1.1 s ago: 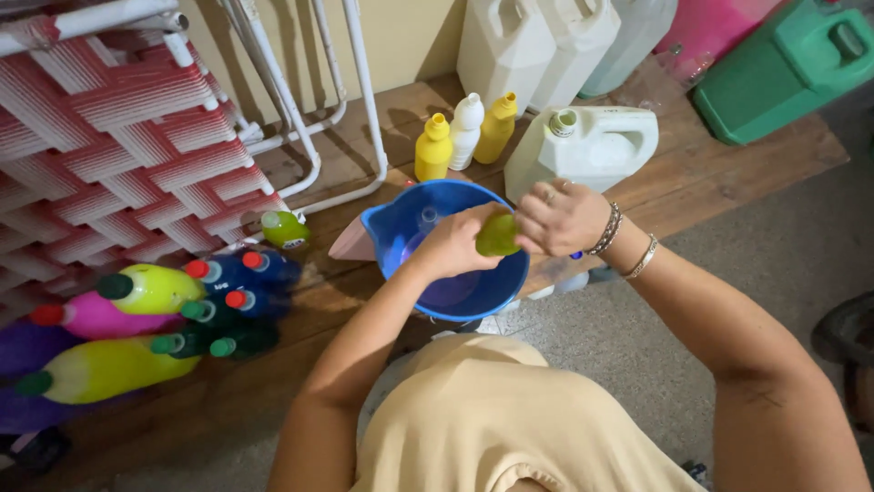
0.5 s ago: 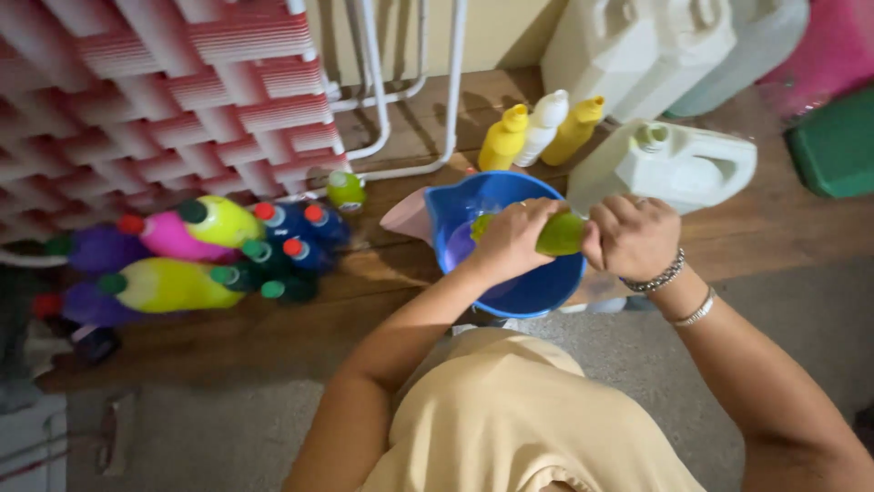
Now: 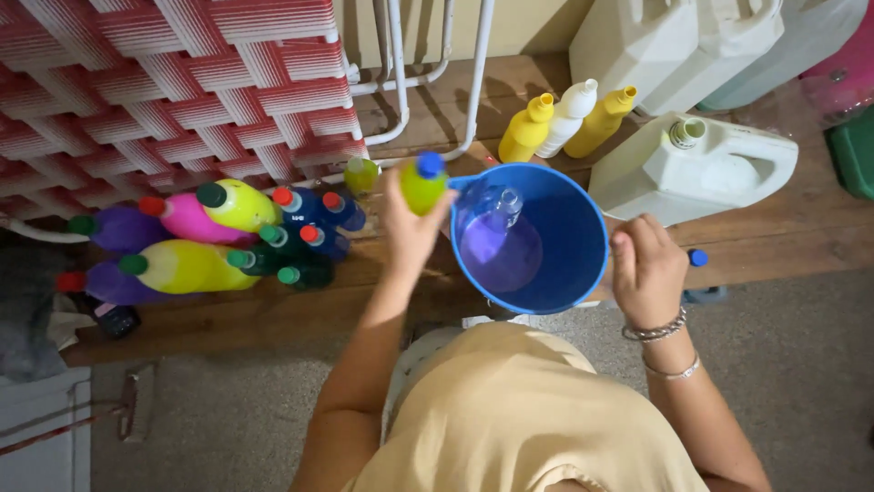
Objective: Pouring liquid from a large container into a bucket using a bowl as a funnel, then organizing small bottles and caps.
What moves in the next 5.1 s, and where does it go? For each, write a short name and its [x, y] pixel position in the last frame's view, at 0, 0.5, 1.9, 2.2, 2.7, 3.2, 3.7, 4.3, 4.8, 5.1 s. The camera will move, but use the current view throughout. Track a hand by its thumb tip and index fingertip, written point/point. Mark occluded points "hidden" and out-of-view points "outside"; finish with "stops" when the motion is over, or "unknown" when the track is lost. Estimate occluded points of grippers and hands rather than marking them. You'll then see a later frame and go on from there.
small green bottle with blue cap: [422, 186] [383, 206] stops
clear bottle with pink neck ring: [828, 93] [828, 93] [828, 93] [828, 93] [828, 93] [817, 76] outside [598, 233] [534, 249] [532, 246]
small clear plastic bottle: [786, 116] [786, 116] [786, 116] [786, 116] [786, 116] [786, 116] [863, 154] [552, 252] [502, 242] [501, 238]
left hand: [459, 191]/[402, 164] [405, 209]/[379, 189] [514, 233]/[522, 207] [535, 223]/[538, 200] [556, 266]/[550, 249] [552, 275]/[535, 256] [522, 252]/[519, 231] [550, 270]/[566, 216] [501, 242]/[514, 223] [499, 235]/[513, 218]
right hand: [618, 231]/[615, 244] [627, 263]/[626, 287] [670, 304]/[666, 309] [774, 253]/[776, 255] [848, 106]/outside [824, 92]/[839, 70] outside [584, 270]/[598, 258] [541, 244]/[536, 229] [543, 246]/[530, 213]

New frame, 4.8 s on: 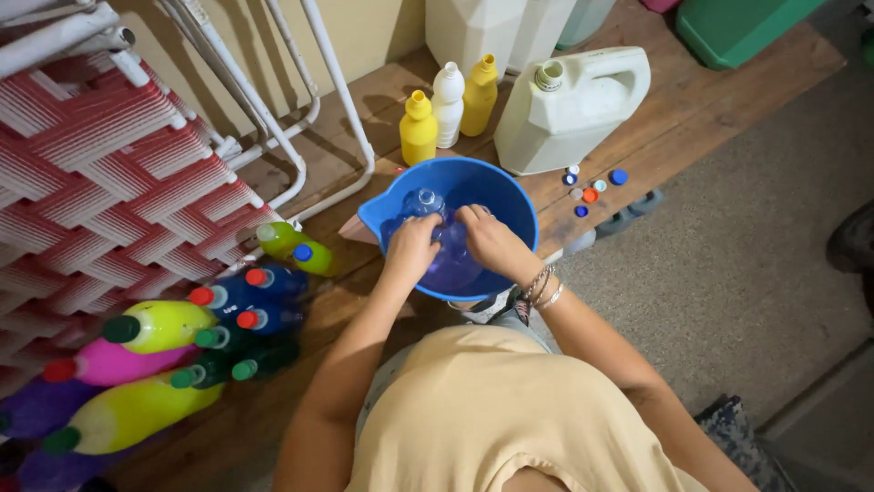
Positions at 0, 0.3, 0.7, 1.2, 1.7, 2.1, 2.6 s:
pink funnel: [354, 230] [354, 230] [354, 230] [354, 230] [370, 232] [341, 175] [351, 127]
left hand: [435, 246]/[440, 224] [431, 241]/[437, 219] [435, 245]/[438, 218] [406, 240]/[401, 218] [369, 234]/[365, 219] [351, 205]/[349, 201] [373, 186]/[370, 188]
right hand: [471, 232]/[460, 221] [473, 233]/[447, 210] [483, 229]/[456, 205] [529, 243]/[513, 219] [564, 256]/[551, 243] [569, 266]/[558, 255] [553, 240]/[543, 225]

